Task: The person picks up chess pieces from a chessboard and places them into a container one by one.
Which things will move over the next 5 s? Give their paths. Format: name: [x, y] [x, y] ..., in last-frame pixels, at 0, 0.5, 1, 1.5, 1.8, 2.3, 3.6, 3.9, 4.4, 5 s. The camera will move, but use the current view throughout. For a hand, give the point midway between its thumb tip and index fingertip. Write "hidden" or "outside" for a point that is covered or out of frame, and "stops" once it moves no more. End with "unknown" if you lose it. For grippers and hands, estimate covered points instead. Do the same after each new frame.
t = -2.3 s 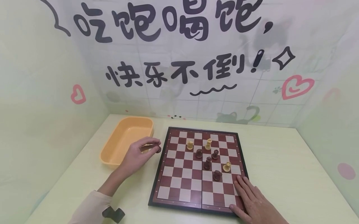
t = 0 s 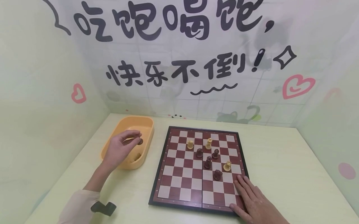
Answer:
dark brown chess pawn: [140, 141] [135, 140] [129, 139] [144, 145] stops
left hand: [135, 137] [131, 137] [124, 136] [122, 133] [124, 133] [135, 136] [157, 140] [161, 140] [168, 142] [174, 143]

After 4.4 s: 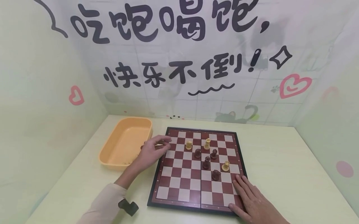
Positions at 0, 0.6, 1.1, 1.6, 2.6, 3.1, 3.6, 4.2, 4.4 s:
left hand: [166, 142] [172, 143] [177, 143] [180, 142] [186, 143] stops

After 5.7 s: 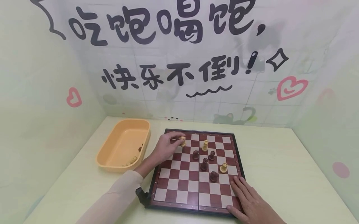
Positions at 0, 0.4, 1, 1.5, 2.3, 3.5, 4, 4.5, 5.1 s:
cream chess piece: [183, 141] [180, 142] [173, 140] [168, 139] [151, 133] [135, 137] hidden hidden [119, 149]
left hand: [180, 139] [177, 139] [171, 136] [166, 136] [149, 130] [132, 134] [129, 132] [138, 133] [151, 134]

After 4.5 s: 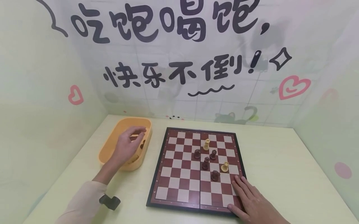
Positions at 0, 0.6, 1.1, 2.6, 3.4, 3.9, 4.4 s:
dark brown chess piece: [197, 154] [197, 154] [197, 154] [197, 153] [198, 152] [194, 149] [187, 142]
left hand: [140, 131] [152, 133] [170, 139] [193, 151] [194, 150] [191, 146] [183, 139]

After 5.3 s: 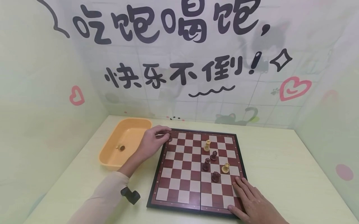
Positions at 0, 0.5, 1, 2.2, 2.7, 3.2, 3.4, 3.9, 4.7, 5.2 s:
dark brown chess piece: [169, 137] [164, 134] [160, 133] [145, 132] [144, 140] stops
left hand: [166, 133] [160, 130] [157, 129] [141, 127] [137, 127] [148, 131] [151, 131] [159, 139] [174, 147] [185, 154]

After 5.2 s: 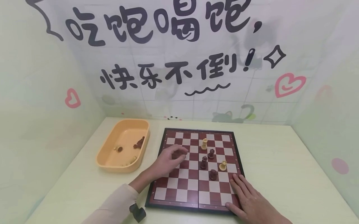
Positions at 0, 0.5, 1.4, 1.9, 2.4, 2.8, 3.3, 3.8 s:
tall dark brown chess piece: [204, 163] [204, 163] [204, 162] [204, 163] [203, 162] [201, 157] [197, 154] [194, 151]
left hand: [182, 154] [191, 156] [201, 160] [202, 160] [200, 159] [198, 153] [195, 151] [192, 149]

